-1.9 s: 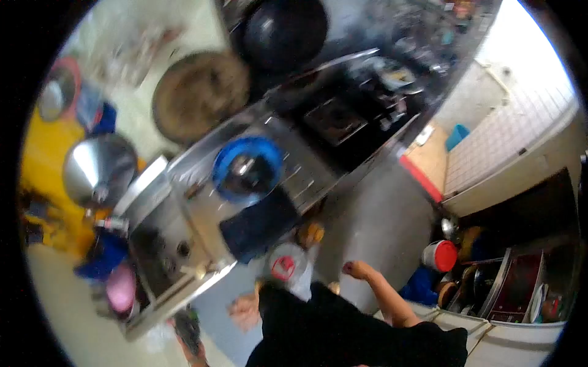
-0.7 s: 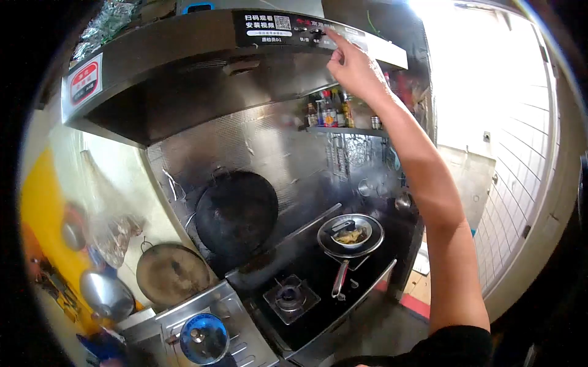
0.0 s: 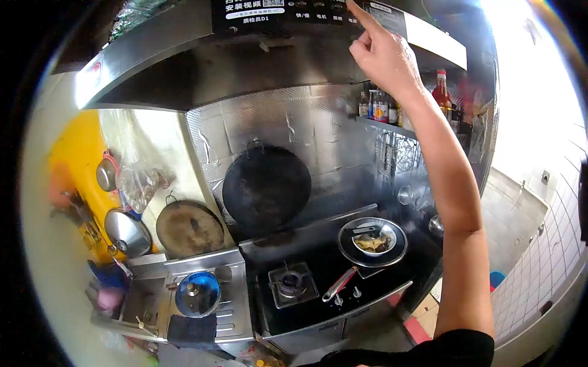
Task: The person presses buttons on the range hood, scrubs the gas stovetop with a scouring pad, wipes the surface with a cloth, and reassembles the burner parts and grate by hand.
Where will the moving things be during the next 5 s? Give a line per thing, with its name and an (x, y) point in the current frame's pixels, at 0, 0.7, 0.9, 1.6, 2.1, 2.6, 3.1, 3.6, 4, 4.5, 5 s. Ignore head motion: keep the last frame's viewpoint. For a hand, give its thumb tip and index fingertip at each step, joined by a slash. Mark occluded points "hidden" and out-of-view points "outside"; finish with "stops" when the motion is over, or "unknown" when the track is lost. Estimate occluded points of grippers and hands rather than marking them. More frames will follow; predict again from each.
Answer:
gray scouring pad: hidden hidden hidden hidden hidden hidden hidden hidden outside (279, 362) outside
left hand: (123, 217)/(125, 205) (135, 223)/(135, 213) (138, 226)/(137, 216) (150, 236)/(148, 228) (165, 255)/(162, 250) (213, 325)/(211, 324) (236, 347)/(234, 347) (249, 365)/(247, 366) outside (265, 362)/(266, 363) (272, 365)/(272, 364)
right hand: (360, 42)/(351, 1) (361, 43)/(346, 7) (360, 44)/(340, 7) (371, 49)/(359, 7) (376, 45)/(364, 7) (361, 44)/(346, 4) (362, 45)/(348, 3) (374, 54)/(366, 18) (366, 188)/(356, 168) (382, 81)/(367, 52) (371, 44)/(362, 7)

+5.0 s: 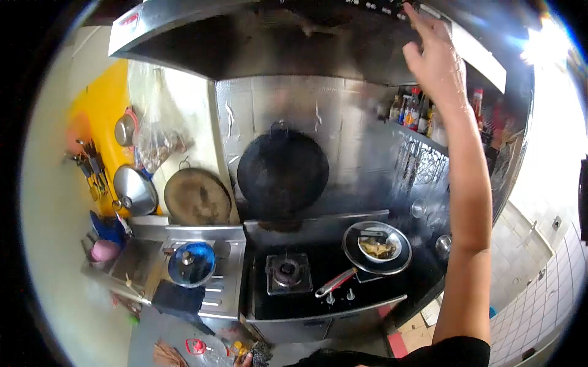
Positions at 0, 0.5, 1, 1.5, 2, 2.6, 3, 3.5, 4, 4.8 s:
gray scouring pad: (258, 355) (272, 339) (302, 299) (314, 297) (311, 301) (302, 296) (289, 293) (270, 286) (266, 284) (266, 302)
black square burner grate: (288, 272) (288, 272) (288, 272) (288, 272) (288, 271) (280, 262) (233, 290) (224, 295) (226, 294) (227, 290)
left hand: (249, 350)/(249, 348) (269, 341)/(265, 338) (270, 325)/(269, 323) (268, 300)/(269, 297) (293, 286)/(287, 285) (282, 273)/(283, 276) (236, 304)/(235, 305) (224, 310)/(224, 311) (232, 315)/(227, 312) (220, 323)/(215, 313)
right hand: (417, 43)/(413, 5) (295, 339)/(284, 331) (307, 311)/(304, 295) (307, 305)/(312, 300) (309, 307)/(312, 299) (303, 304)/(301, 294) (289, 300)/(288, 290) (267, 286)/(273, 286) (263, 281)/(270, 281) (265, 285)/(268, 285)

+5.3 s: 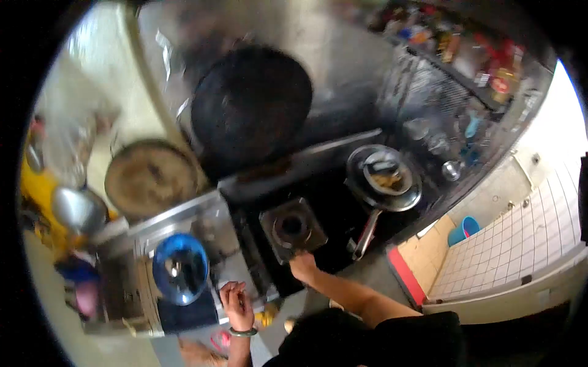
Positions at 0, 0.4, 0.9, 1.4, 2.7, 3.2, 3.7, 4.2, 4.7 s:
gray scouring pad: (298, 256) (319, 238) (320, 238) (323, 238) (326, 228) (314, 215) (315, 214) (312, 208) (308, 209)
left hand: (242, 295)/(243, 285) (452, 146)/(485, 128) unknown
right hand: (296, 265)/(297, 263) (320, 247)/(320, 244) (322, 249)/(323, 247) (324, 249)/(324, 245) (325, 232)/(328, 229) (315, 219)/(316, 216) (310, 204)/(312, 202) (310, 206)/(309, 203) (305, 207)/(305, 205)

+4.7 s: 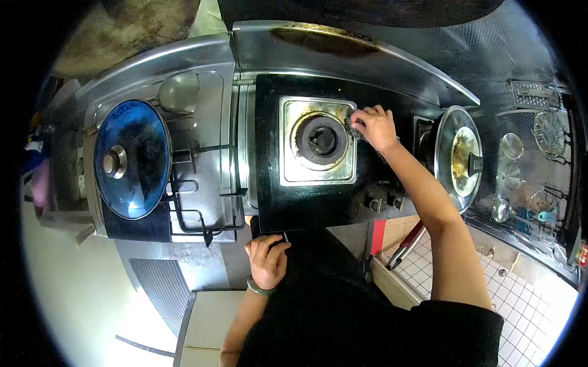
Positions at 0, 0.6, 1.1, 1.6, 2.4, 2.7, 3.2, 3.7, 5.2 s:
gray scouring pad: (356, 128) (357, 117) (336, 103) (329, 99) (330, 108) (319, 105) (305, 99) (328, 96) (305, 105)
left hand: (281, 251)/(287, 244) (278, 252)/(284, 243) (287, 244)/(292, 235) (294, 227)/(276, 193) stops
right hand: (353, 123)/(355, 120) (349, 108)/(350, 109) (318, 105)/(319, 102) (316, 109)/(315, 107) (321, 107)/(321, 106) (309, 107)/(311, 106) (298, 99)/(299, 96) (311, 109)/(308, 103) (309, 116)/(307, 110)

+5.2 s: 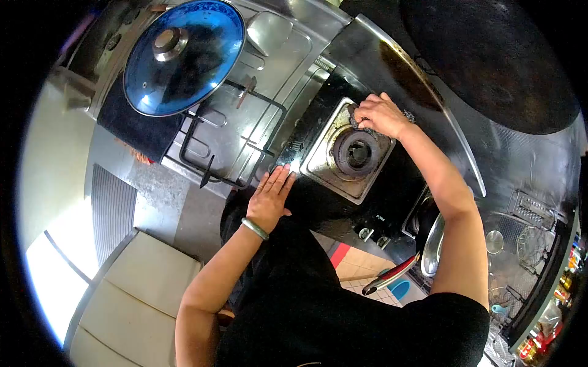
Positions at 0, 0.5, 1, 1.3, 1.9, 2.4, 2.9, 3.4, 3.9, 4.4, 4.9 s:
gray scouring pad: (363, 116) (388, 107) (392, 111) (396, 114) (380, 132) (385, 147) (378, 186) (381, 182) (369, 195) (370, 183) (361, 224)
right hand: (360, 126)/(362, 121) (349, 126)/(352, 121) (353, 127)/(354, 124) (349, 126)/(352, 122) (375, 132)/(378, 131) (380, 139)/(382, 138) (378, 163)/(380, 161) (381, 162)/(386, 160) (374, 173)/(373, 173) (375, 174)/(375, 170) (366, 186)/(369, 181)

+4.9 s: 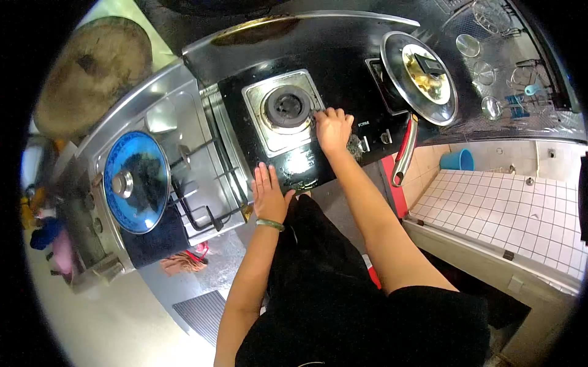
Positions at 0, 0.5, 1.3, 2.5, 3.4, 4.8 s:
gray scouring pad: (349, 143) (347, 133) (343, 129) (321, 85) (306, 76) (285, 64)
right hand: (320, 117)/(318, 113) (319, 113)/(318, 102) (320, 107)/(316, 99) (312, 77)/(303, 78) (288, 74)/(287, 70) (253, 76)/(251, 71)

